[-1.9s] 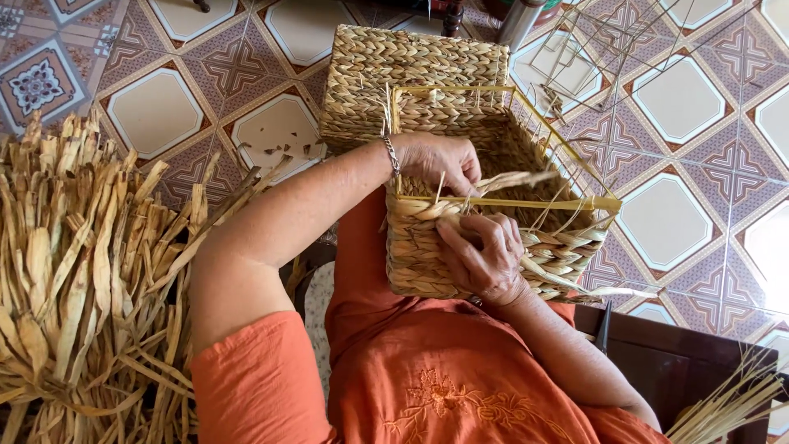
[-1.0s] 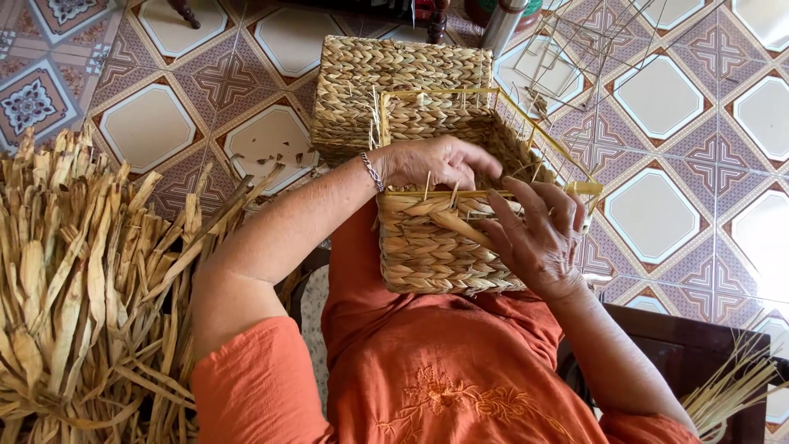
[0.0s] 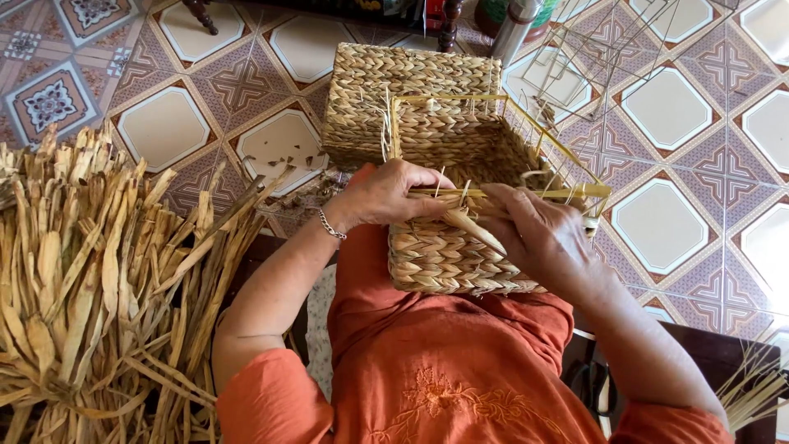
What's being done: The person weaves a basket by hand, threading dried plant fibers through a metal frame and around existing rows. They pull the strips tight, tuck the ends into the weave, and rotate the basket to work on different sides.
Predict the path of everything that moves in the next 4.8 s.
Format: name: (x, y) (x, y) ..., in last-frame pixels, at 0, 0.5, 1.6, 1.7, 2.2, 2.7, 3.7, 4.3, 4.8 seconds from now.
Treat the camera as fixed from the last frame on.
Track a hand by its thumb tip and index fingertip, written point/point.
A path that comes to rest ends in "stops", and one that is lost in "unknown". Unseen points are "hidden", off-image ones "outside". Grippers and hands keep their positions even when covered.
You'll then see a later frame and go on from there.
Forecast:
dried plant fiber weaving strip: (505, 197) (508, 211) (518, 191) (543, 195) (585, 217) (526, 184) (462, 139) (398, 81) (483, 169)
left hand: (449, 214)/(454, 192) (454, 218)/(446, 163) (403, 195)/(419, 210) (418, 218)/(426, 219) (473, 153)/(474, 152) (470, 174)/(487, 174) (413, 109)/(409, 115) (396, 70)/(402, 40) (434, 179)/(435, 182)
right hand: (485, 217)/(491, 191) (518, 218)/(545, 231) (489, 187)/(511, 188) (486, 182)/(506, 179) (475, 183)/(510, 172) (471, 206)/(495, 188) (449, 231)/(464, 183) (449, 228)/(445, 186) (451, 226)/(444, 194)

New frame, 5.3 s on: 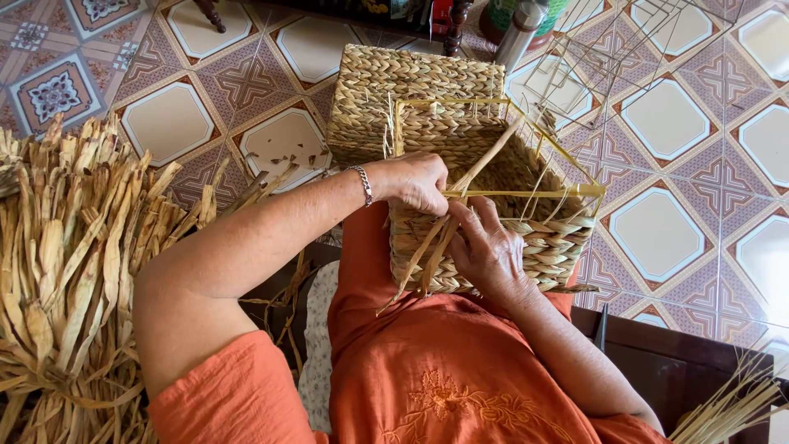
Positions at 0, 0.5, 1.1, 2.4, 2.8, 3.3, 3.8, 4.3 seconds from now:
dried plant fiber weaving strip: (486, 158) (494, 166) (499, 159) (535, 214) (532, 201) (358, 196) (290, 201) (276, 274)
left hand: (433, 213)/(422, 203) (437, 198)/(462, 153) (439, 197)/(460, 157) (438, 203)/(431, 179) (478, 209)/(482, 183) (398, 198)/(404, 170) (231, 166)/(134, 186) (400, 223)/(382, 207)
right hand: (451, 235)/(453, 202) (474, 234)/(455, 202) (450, 197)/(450, 192) (592, 209)/(567, 221) (555, 217)/(541, 210) (530, 168)/(525, 166) (481, 202)/(453, 192) (467, 194)/(472, 187)

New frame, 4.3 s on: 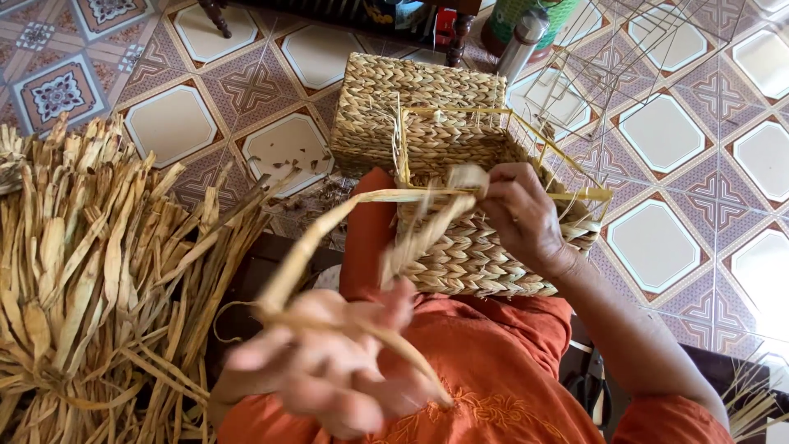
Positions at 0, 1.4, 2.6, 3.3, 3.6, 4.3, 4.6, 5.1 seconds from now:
dried plant fiber weaving strip: (290, 277) (417, 227) (431, 192) (390, 204) (391, 216) (279, 205) (351, 260) (427, 222)
left hand: (412, 230)/(396, 214) (439, 198)/(438, 185) (411, 195)/(423, 179) (358, 209)/(360, 210) (388, 248)/(383, 243) (249, 190)/(250, 183) (350, 197)/(350, 186) (433, 230)/(437, 210)
right hand: (476, 203)/(480, 197) (474, 184)/(467, 185) (439, 207)/(446, 195) (450, 183)/(464, 185) (444, 193)/(443, 190) (438, 212)/(432, 189) (439, 216)/(428, 193) (450, 219)/(444, 188)

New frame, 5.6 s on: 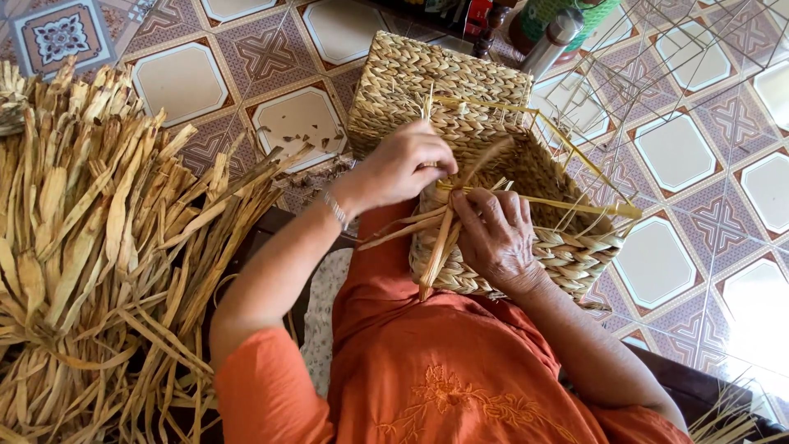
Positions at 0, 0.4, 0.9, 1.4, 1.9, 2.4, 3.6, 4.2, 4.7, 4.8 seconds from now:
dried plant fiber weaving strip: (454, 203) (451, 215) (439, 152) (388, 127) (435, 162) (452, 137) (447, 202) (449, 182) (459, 186) (455, 182)
left hand: (448, 174)/(451, 174) (450, 199)/(466, 195) (432, 98)/(437, 76) (352, 69)/(346, 54) (429, 149)/(439, 152) (454, 169)/(457, 175) (432, 192)/(437, 188) (442, 178)/(435, 181) (434, 195)/(421, 197) (433, 195)/(421, 196)
right hand: (466, 221)/(454, 191) (465, 219)/(458, 191) (490, 226)/(497, 216) (473, 213)/(501, 155) (474, 202)/(482, 172) (491, 219)/(505, 199) (497, 184)/(501, 176) (470, 199)/(467, 191) (478, 238)/(478, 212) (478, 234)/(482, 211)

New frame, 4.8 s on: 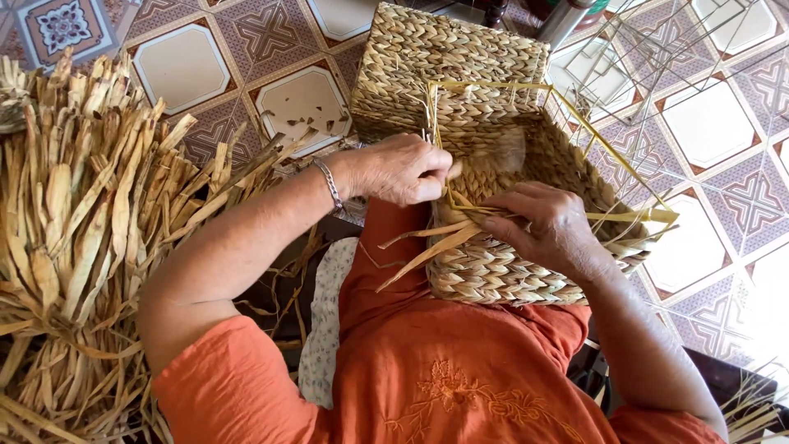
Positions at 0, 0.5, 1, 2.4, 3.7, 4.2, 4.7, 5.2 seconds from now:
dried plant fiber weaving strip: (459, 170) (420, 218) (381, 229) (375, 209) (382, 195) (382, 195) (382, 195) (413, 204)
left hand: (434, 185)/(423, 186) (400, 218)/(403, 222) (361, 246)/(338, 251) (409, 219)/(405, 206) (438, 227)/(428, 226) (432, 235)/(400, 240) (419, 249)/(414, 240) (416, 205)/(412, 200)
right hand: (482, 227)/(487, 202) (485, 221)/(506, 213) (515, 232)/(509, 210) (495, 237)/(516, 216) (488, 246)/(508, 202) (491, 242)/(520, 228) (493, 236)/(511, 183) (448, 211)/(444, 193)

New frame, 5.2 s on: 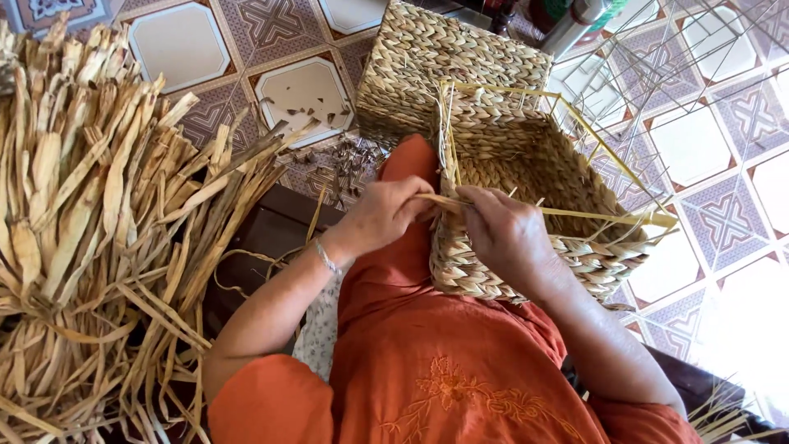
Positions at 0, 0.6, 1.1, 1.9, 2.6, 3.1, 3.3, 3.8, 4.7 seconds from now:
unfinished woven basket with yellow metal frame: (538, 200) (555, 196) (515, 217) (498, 157) (502, 164) (500, 168) (503, 166) (513, 163) (504, 162)
dried plant fiber weaving strip: (432, 199) (447, 175) (577, 208) (546, 243) (597, 209) (565, 227) (580, 222) (576, 235) (572, 233)
left hand: (432, 201)/(428, 195) (374, 155)/(376, 154) (437, 91)/(419, 82) (425, 96)/(386, 75) (572, 255)/(590, 246) (594, 186)/(603, 174) (594, 198)/(594, 192) (571, 168)/(607, 154) (569, 199)/(584, 181)
right hand: (466, 207)/(464, 189) (540, 168)/(541, 173) (640, 205)/(646, 203) (643, 170)/(647, 166) (616, 183)/(622, 171) (616, 189)/(622, 174) (611, 184)/(620, 175) (614, 187)/(615, 179) (604, 192)/(608, 184)

